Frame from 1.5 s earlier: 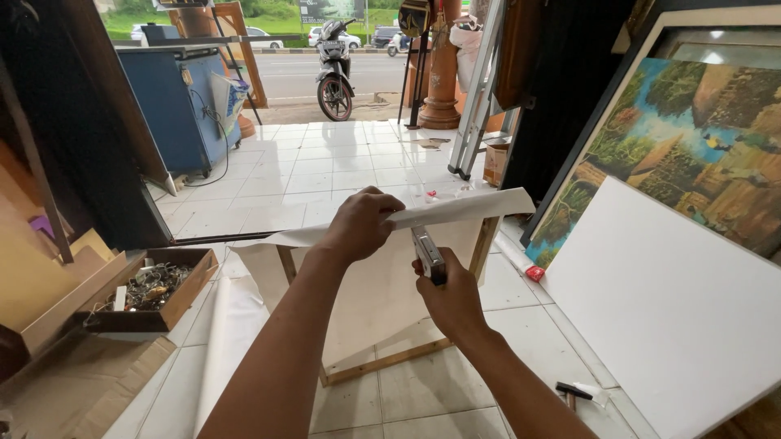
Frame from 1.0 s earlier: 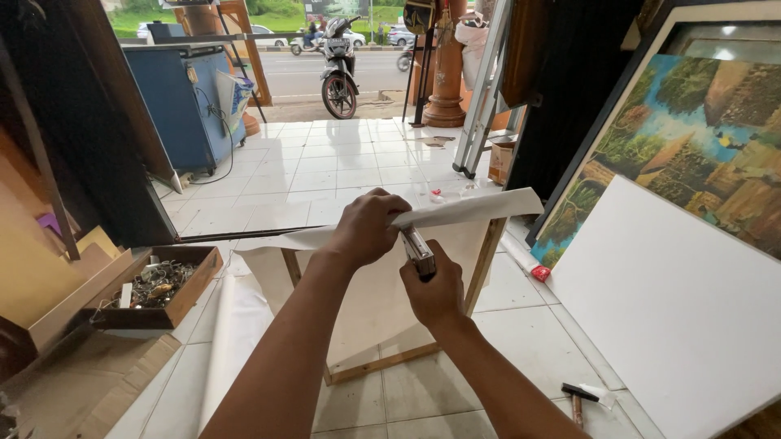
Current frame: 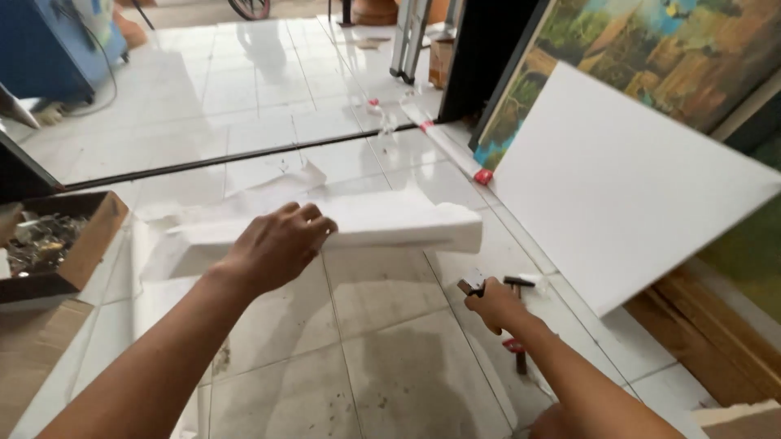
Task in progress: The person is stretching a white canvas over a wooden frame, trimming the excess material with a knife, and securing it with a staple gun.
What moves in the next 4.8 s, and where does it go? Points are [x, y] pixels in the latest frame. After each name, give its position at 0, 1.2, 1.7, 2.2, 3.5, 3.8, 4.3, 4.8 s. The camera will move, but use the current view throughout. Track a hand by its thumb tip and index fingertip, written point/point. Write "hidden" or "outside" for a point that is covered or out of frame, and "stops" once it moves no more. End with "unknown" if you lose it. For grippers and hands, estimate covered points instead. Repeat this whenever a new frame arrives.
white canvas on wooden frame: [336, 228] [331, 288] [341, 310] [339, 300] [339, 274] [327, 285] [336, 304] [341, 303]
metal staple gun: [473, 290] [487, 309] stops
left hand: [313, 244]/[322, 230] [329, 337]/[327, 347] [209, 372]/[208, 407] [195, 309]/[190, 329] [301, 350]/[298, 358] [280, 364]/[277, 371] [261, 380]/[253, 390] [247, 385]/[248, 390]
right hand: [472, 307]/[487, 297] [417, 301]/[416, 298] [525, 285]/[484, 292] [478, 307]/[471, 315] [383, 358]/[407, 384] [407, 348]/[398, 346] [441, 321]/[456, 300] [453, 326]/[453, 335]

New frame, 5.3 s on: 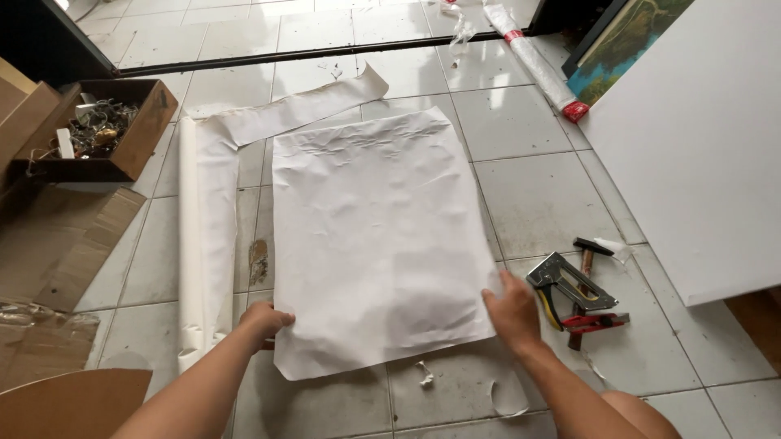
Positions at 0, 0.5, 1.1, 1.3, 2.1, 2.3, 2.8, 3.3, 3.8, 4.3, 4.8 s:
white canvas on wooden frame: [378, 238] [371, 238] [377, 238] [380, 238] [381, 238] [379, 238] [378, 237] [377, 237] [385, 230] [417, 218] [430, 213]
left hand: [293, 319]/[279, 313] [293, 321]/[278, 310] [293, 315]/[279, 307] [292, 316]/[278, 307] [293, 317]/[278, 310] [292, 317]/[277, 310] [292, 317]/[279, 310] [276, 297]/[286, 319] [287, 283]/[304, 307] [372, 310]/[369, 312] [380, 280]/[383, 292]
right hand: [484, 293]/[497, 275] [476, 287]/[470, 280] [489, 290]/[482, 282] [491, 288]/[485, 279] [487, 280]/[481, 274] [485, 282]/[481, 282] [489, 284]/[486, 279] [487, 273]/[490, 273] [506, 283]/[501, 280] [473, 293]/[451, 311] [457, 288]/[435, 299]

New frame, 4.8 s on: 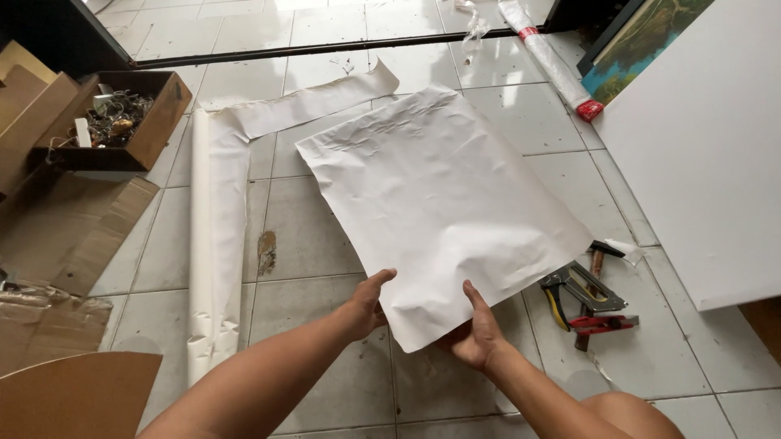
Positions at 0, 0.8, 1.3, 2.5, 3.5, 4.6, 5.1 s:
white canvas on wooden frame: [442, 207] [461, 178] [471, 173] stops
left hand: [390, 273]/[392, 285] [422, 271]/[425, 257] [462, 256]/[474, 238] [468, 263]/[466, 269] [474, 253]/[471, 254] [470, 260]/[468, 262] [458, 253]/[456, 261]
right hand: [467, 283]/[444, 294] [498, 244]/[485, 249] [523, 241]/[506, 250] [518, 242]/[502, 256] [518, 238]/[495, 249] [514, 241]/[495, 254] [511, 240]/[492, 252]

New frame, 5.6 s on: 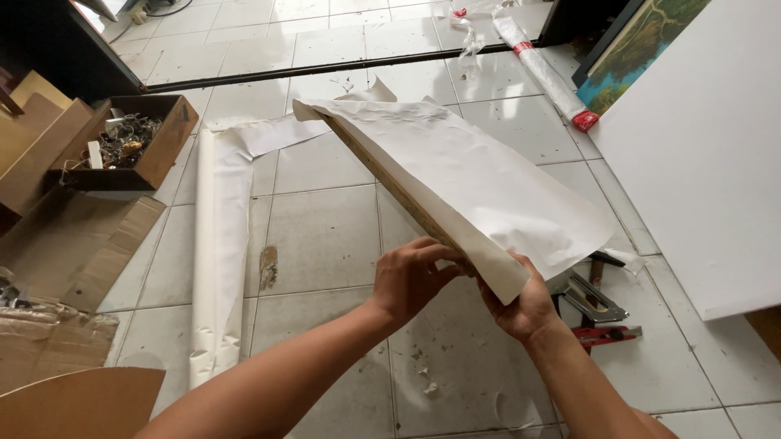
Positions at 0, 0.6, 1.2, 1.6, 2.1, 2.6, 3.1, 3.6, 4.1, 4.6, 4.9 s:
left hand: [460, 265]/[458, 260] [447, 256]/[442, 259] [449, 252]/[449, 255] [449, 270]/[445, 269] [447, 256]/[445, 259] [430, 259]/[425, 267] [440, 255]/[440, 257] [447, 255]/[443, 263] [458, 273]/[457, 272] [446, 265]/[438, 275] [444, 266]/[438, 274]
right hand: [514, 247]/[494, 261] [510, 249]/[492, 264] [506, 249]/[492, 263] [505, 251]/[492, 265] [504, 250]/[492, 264] [509, 248]/[496, 262] [505, 253]/[493, 267] [504, 251]/[492, 265] [503, 252]/[492, 268] [499, 252]/[488, 267] [496, 252]/[483, 268]

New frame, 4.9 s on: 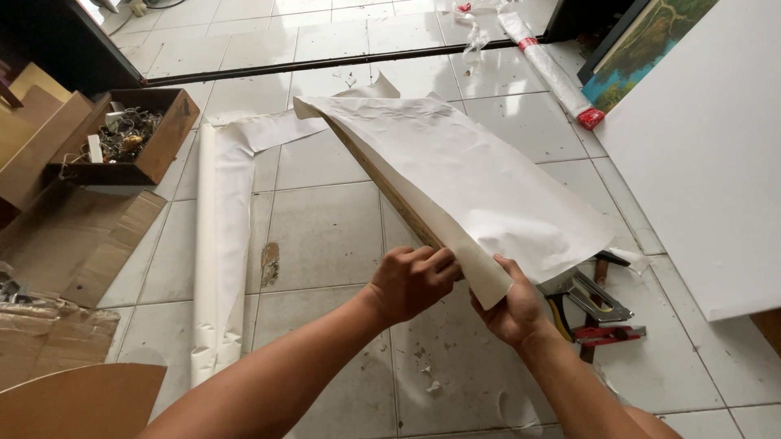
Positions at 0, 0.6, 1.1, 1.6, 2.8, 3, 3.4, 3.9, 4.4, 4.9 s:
white canvas on wooden frame: [461, 185] [460, 187] [459, 188] [457, 199] [452, 201] [453, 202] [453, 202] [449, 197] [447, 200] [396, 221]
left hand: [447, 265]/[442, 273] [445, 267]/[429, 286] [447, 277]/[440, 283] [429, 294]/[423, 292] [432, 298]/[426, 297] [431, 299]/[428, 298] [430, 291]/[428, 296] [428, 287]/[429, 290] [410, 255]/[390, 279] [329, 305]/[311, 294]
right hand: [500, 251]/[487, 267] [493, 254]/[483, 269] [490, 257]/[480, 272] [483, 269]/[472, 277] [474, 277]/[465, 287] [474, 278]/[466, 287] [476, 280]/[462, 285] [472, 271]/[462, 281] [460, 275]/[451, 287] [532, 260]/[551, 280]

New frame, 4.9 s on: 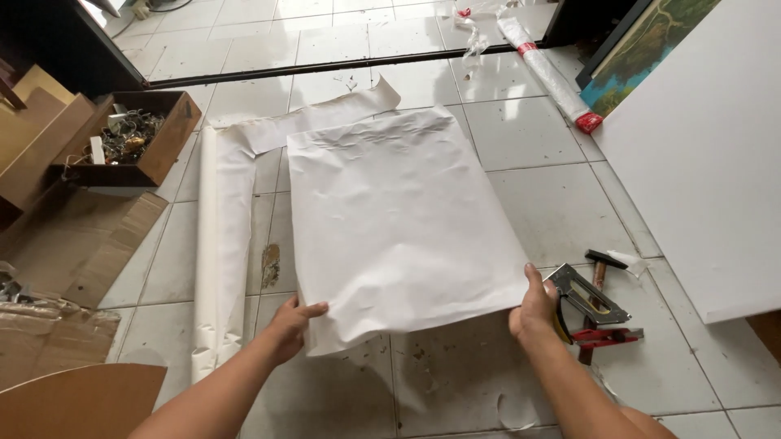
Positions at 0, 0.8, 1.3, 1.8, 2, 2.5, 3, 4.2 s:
white canvas on wooden frame: [397, 222] [385, 231] [387, 223] [388, 215] [384, 213] [396, 220] [401, 217] [405, 187]
left hand: [329, 306]/[311, 295] [282, 306]/[276, 307] [279, 289]/[285, 297] [269, 280]/[282, 282] [268, 278]/[287, 278] [297, 292]/[295, 292] [307, 285]/[302, 283] [415, 235]/[410, 242]
right hand: [531, 261]/[550, 282] [494, 280]/[494, 283] [510, 269]/[501, 273] [515, 259]/[505, 260] [517, 255]/[508, 254] [527, 259]/[526, 254] [535, 261]/[521, 259] [430, 227]/[432, 220]

